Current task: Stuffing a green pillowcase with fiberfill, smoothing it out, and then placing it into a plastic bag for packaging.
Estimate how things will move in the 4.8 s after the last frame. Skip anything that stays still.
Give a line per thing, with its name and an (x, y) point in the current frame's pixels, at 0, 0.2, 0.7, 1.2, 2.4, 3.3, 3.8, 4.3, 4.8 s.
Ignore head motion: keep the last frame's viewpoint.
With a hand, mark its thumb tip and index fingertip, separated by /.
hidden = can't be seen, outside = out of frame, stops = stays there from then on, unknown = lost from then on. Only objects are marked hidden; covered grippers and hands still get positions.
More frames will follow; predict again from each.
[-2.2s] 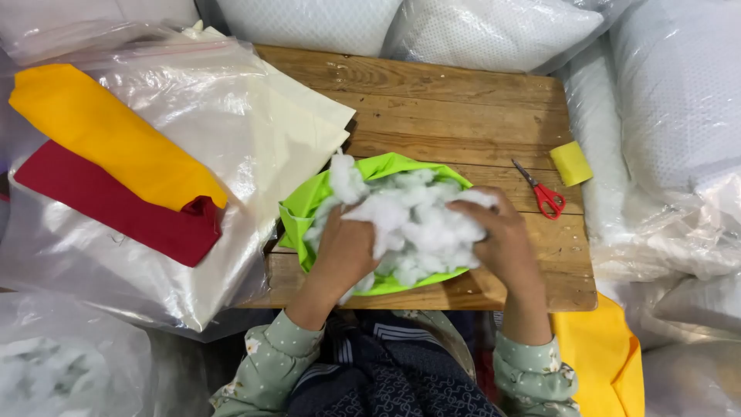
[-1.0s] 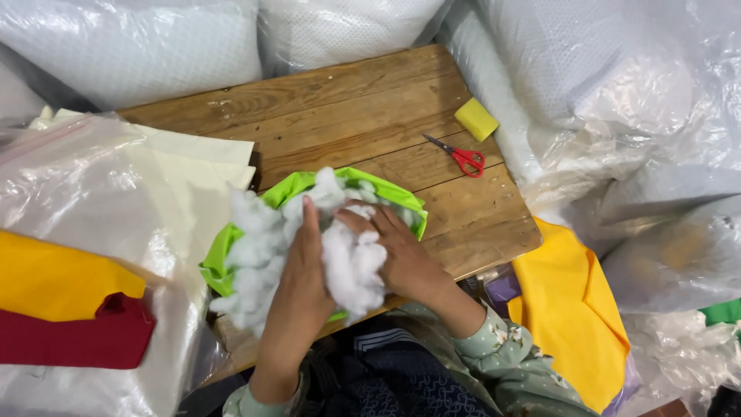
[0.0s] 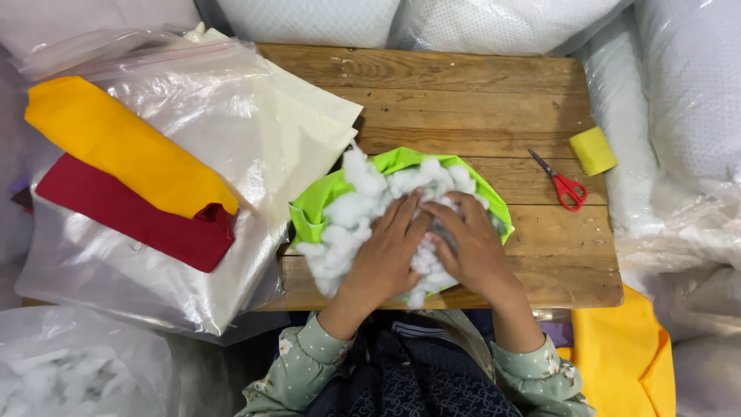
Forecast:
green pillowcase: (399, 220) (399, 220) (399, 214) (390, 225) (392, 221) (399, 222) (397, 224) (389, 224) (386, 233)
white fiberfill pile: (388, 226) (390, 229) (409, 218) (422, 206) (403, 212) (409, 213) (417, 214) (405, 209) (413, 232)
left hand: (412, 265)/(428, 215) (420, 287)/(434, 248) (333, 266)/(323, 243) (335, 247)/(327, 285) (291, 208)/(263, 198) (293, 204)/(293, 206) (311, 203)/(296, 206) (276, 211)/(285, 212) (389, 268)/(430, 186)
right hand: (434, 234)/(425, 208) (468, 217)/(462, 192) (367, 285)/(338, 261) (352, 244)/(343, 242) (332, 234)/(319, 218) (349, 230)/(334, 217) (350, 242)/(347, 243) (362, 258)/(341, 238) (413, 237)/(405, 221)

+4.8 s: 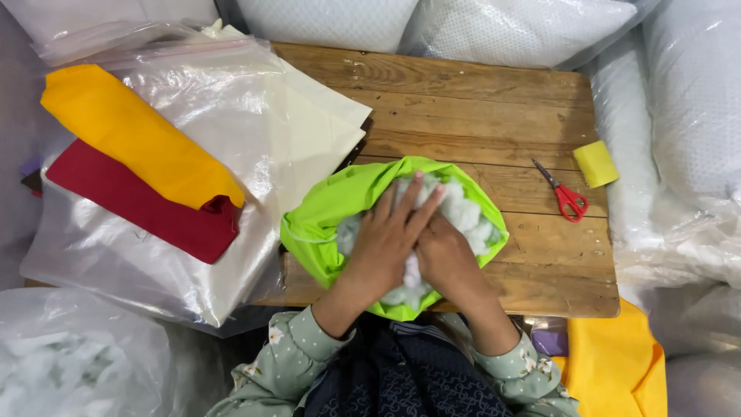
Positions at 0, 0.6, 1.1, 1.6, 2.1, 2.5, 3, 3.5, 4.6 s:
green pillowcase: (391, 234) (387, 238) (408, 241) (407, 236) (407, 236) (413, 240) (404, 235) (404, 243) (419, 258)
white fiberfill pile: (419, 234) (417, 239) (418, 247) (428, 246) (424, 240) (418, 248) (418, 248) (406, 254) (432, 271)
left hand: (393, 269)/(438, 189) (439, 298)/(488, 240) (417, 264)/(437, 242) (411, 294)/(422, 237) (407, 265)/(412, 240) (303, 226)/(296, 226) (326, 209)/(308, 210) (304, 212)/(292, 219) (339, 243)/(325, 211)
right hand: (418, 240)/(410, 224) (480, 219)/(469, 210) (546, 220)/(548, 218) (415, 272)/(410, 261) (456, 241)/(447, 240) (557, 209)/(548, 201) (504, 240)/(505, 227) (515, 234)/(528, 228) (504, 250)/(520, 248)

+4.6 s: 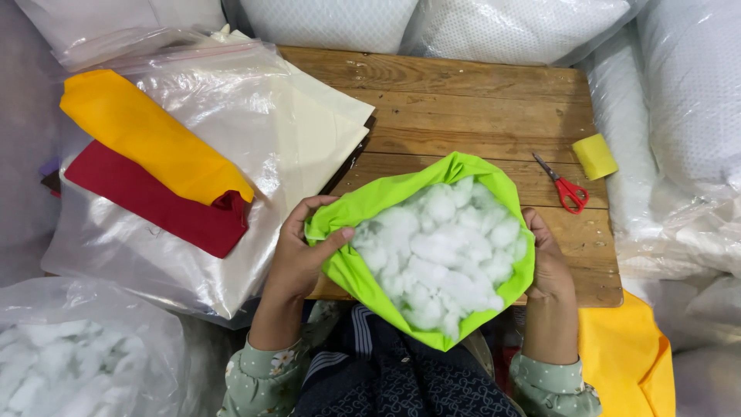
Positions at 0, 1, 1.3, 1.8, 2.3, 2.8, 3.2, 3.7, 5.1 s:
green pillowcase: (426, 246) (430, 229) (436, 224) (432, 202) (428, 200) (415, 216) (413, 207) (439, 224) (433, 197)
white fiberfill pile: (440, 253) (449, 237) (457, 234) (449, 205) (444, 204) (430, 225) (433, 207) (452, 221) (452, 198)
left hand: (350, 231)/(335, 201) (358, 212)/(336, 172) (388, 211)/(381, 190) (349, 184)/(362, 186) (349, 177)/(356, 151) (318, 229)/(328, 210) (333, 224)/(329, 223) (333, 254)/(326, 211) (415, 234)/(404, 208)
right hand: (508, 237)/(525, 237) (526, 184)/(509, 175) (507, 182)/(505, 166) (517, 163)/(527, 149) (531, 171)/(535, 147) (515, 232)/(503, 209) (499, 225)/(508, 228) (545, 231)/(570, 213) (498, 178)/(500, 136)

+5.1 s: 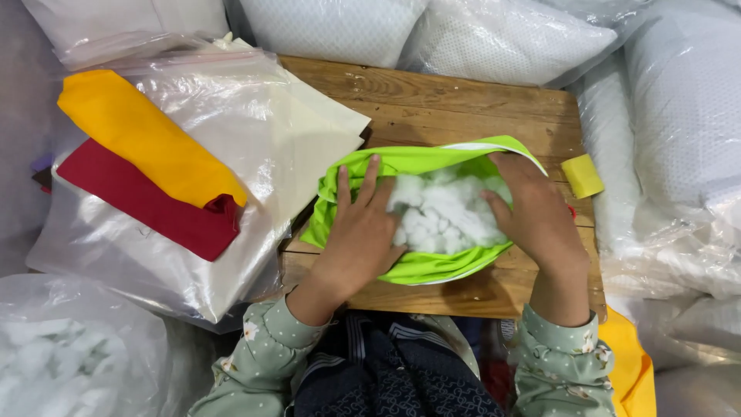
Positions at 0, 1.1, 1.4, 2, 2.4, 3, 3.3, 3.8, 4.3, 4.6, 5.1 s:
white fiberfill pile: (440, 213) (418, 205) (429, 221) (408, 219) (408, 219) (408, 219) (408, 219) (408, 219) hidden hidden hidden
white fiberfill clump: hidden hidden hidden hidden hidden (106, 332) outside outside (396, 219) (438, 189) (419, 207)
left hand: (403, 246)/(394, 221) (382, 214)/(379, 207) (411, 230)/(415, 204) (325, 298)/(313, 277) (78, 380)/(13, 370) (156, 365)/(124, 351) outside outside (364, 282)/(370, 298) (418, 226)/(422, 233) (398, 244)/(422, 229)
right hand: (486, 195)/(488, 156) (477, 221)/(442, 198) (463, 237)/(430, 199) (317, 278)/(305, 269) outside (161, 358)/(129, 345) (50, 402)/(24, 399) outside (385, 286)/(426, 266) (430, 220)/(444, 229) (431, 267)/(426, 237)

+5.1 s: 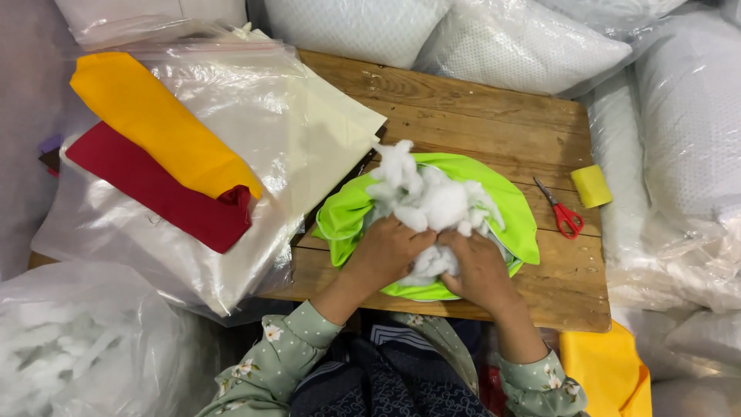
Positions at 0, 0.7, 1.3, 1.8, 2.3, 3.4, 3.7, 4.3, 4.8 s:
green pillowcase: (426, 225) (426, 225) (426, 225) (426, 225) (426, 225) (449, 224) (452, 225) (447, 206) (429, 205)
white fiberfill clump: (434, 208) (451, 217) (444, 215) (427, 237) (441, 224) (443, 222) (452, 226) (468, 206) (427, 200)
left hand: (411, 244)/(437, 231) (431, 245)/(436, 242) (451, 256)/(432, 213) (402, 263)/(418, 225) (427, 239)/(440, 223) (345, 187)/(337, 166) (376, 219)/(358, 160) (448, 234)/(466, 195) (395, 193)/(398, 194)
right hand: (442, 268)/(440, 239) (482, 266)/(477, 229) (417, 236)/(416, 218) (447, 274)/(427, 227) (476, 260)/(443, 206) (425, 252)/(414, 226) (431, 245)/(413, 222) (407, 229)/(394, 201) (448, 226)/(438, 198)

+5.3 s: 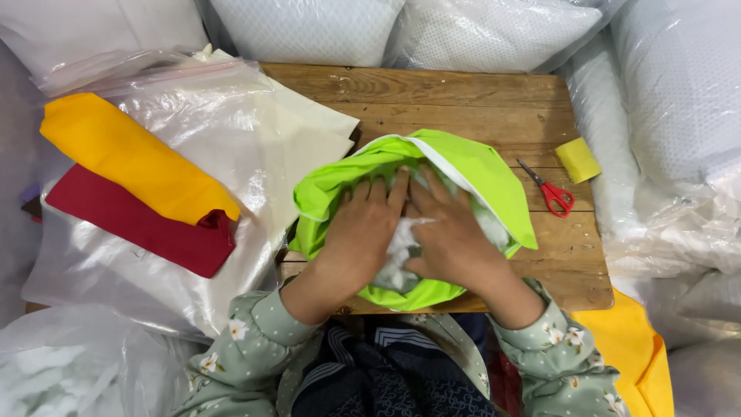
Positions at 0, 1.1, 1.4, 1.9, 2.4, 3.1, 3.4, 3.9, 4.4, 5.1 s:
green pillowcase: (412, 218) (401, 199) (412, 214) (400, 212) (412, 212) (426, 217) (421, 209) (416, 213) (410, 202) (404, 216)
white fiberfill clump: (408, 229) (397, 209) (401, 244) (422, 194) (407, 220) (417, 243) (428, 219) (432, 214) (420, 200) (413, 213)
left hand: (371, 239)/(397, 173) (350, 228)/(363, 180) (378, 248)/(412, 191) (383, 204)/(403, 150) (386, 236)/(404, 197) (379, 236)/(437, 166) (410, 218)/(420, 186) (406, 253)/(423, 162) (362, 219)/(375, 182) (384, 253)/(389, 235)
right hand: (411, 263)/(394, 206) (438, 199)/(447, 153) (446, 238)/(416, 200) (464, 235)/(452, 166) (448, 229)/(436, 218) (454, 229)/(421, 212) (435, 264)/(434, 194) (461, 246)/(458, 177) (493, 220)/(468, 191) (462, 215)/(453, 202)

